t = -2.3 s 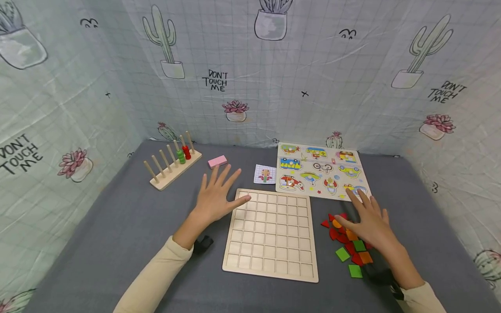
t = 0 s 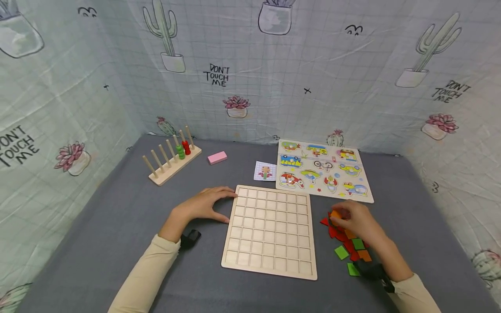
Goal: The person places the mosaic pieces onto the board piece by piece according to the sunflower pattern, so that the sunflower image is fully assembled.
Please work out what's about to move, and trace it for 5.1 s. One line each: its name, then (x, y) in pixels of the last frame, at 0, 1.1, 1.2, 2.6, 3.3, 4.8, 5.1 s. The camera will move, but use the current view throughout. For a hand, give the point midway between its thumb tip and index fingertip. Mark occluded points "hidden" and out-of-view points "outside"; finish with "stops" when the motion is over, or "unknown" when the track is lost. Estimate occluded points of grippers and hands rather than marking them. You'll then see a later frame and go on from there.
orange square tile: (335, 215) (292, 207) (290, 206) (271, 205) stops
right hand: (331, 216) (286, 209) (284, 209) (269, 207) (283, 204) (324, 226) (323, 225)

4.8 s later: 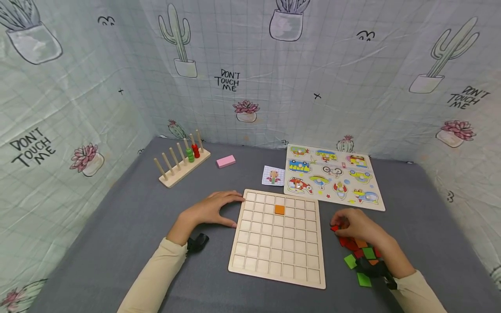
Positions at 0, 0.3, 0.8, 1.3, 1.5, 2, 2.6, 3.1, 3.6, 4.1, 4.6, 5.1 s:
red triangle tile: (334, 228) (334, 227) (323, 221) (306, 218) (301, 216) (291, 212) stops
right hand: (332, 232) (332, 232) (320, 225) (304, 222) (298, 220) (289, 215) (286, 215) (286, 215) (305, 212) (327, 220) (337, 223) (335, 222)

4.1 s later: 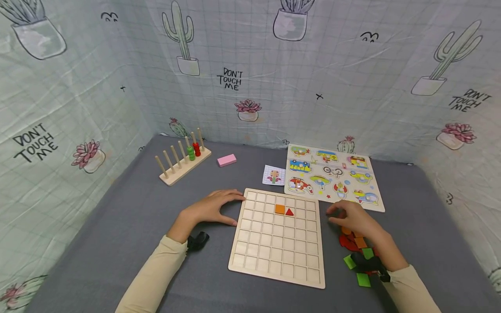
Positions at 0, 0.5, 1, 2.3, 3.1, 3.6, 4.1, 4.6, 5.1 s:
red triangle tile: hidden (341, 220) (336, 218) (301, 211) (274, 207) (271, 208) stops
right hand: (327, 220) (336, 223) (334, 222) (297, 214) (270, 211) (268, 212) (267, 211) (268, 211) (279, 207)

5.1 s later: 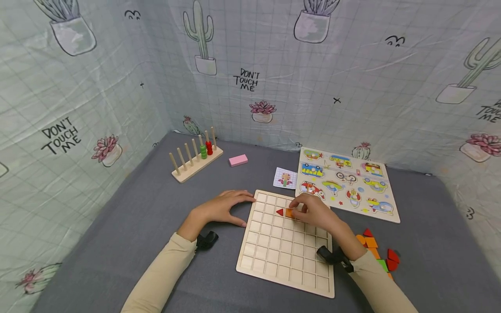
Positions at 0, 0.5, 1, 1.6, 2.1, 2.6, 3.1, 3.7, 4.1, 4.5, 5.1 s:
orange circle tile: (361, 239) (361, 239) (361, 239) (361, 239) (360, 237) (356, 236) (340, 233) (318, 229) (305, 227) (296, 226) (290, 223)
right hand: (290, 211) (313, 219) (339, 229) (354, 238) (357, 241) (352, 240) (335, 236) (313, 232) (301, 230) (292, 229) (289, 227)

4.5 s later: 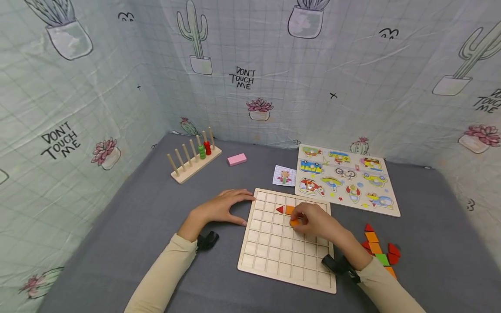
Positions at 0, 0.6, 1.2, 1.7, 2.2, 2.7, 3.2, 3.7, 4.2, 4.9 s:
orange square tile: (372, 237) (372, 237) (372, 237) (372, 237) (372, 237) (372, 237) (374, 234) (367, 230) (356, 231) (327, 226)
right hand: (292, 226) (288, 224) (294, 225) (320, 227) (349, 228) (368, 237) (368, 238) (362, 236) (351, 231) (320, 228)

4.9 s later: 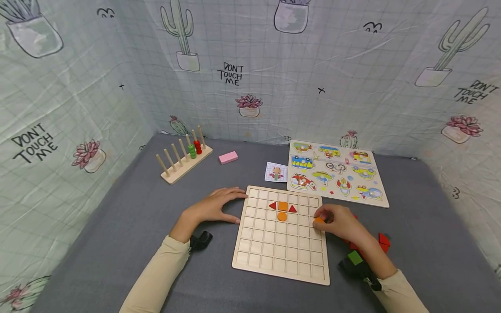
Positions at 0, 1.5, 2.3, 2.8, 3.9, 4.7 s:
orange square tile: (319, 221) (293, 218) stops
orange square tile: (366, 240) (366, 240) (366, 240) (366, 240) (363, 232) (357, 226)
right hand: (313, 223) (292, 223) (323, 222) (350, 231) (358, 235) (354, 229)

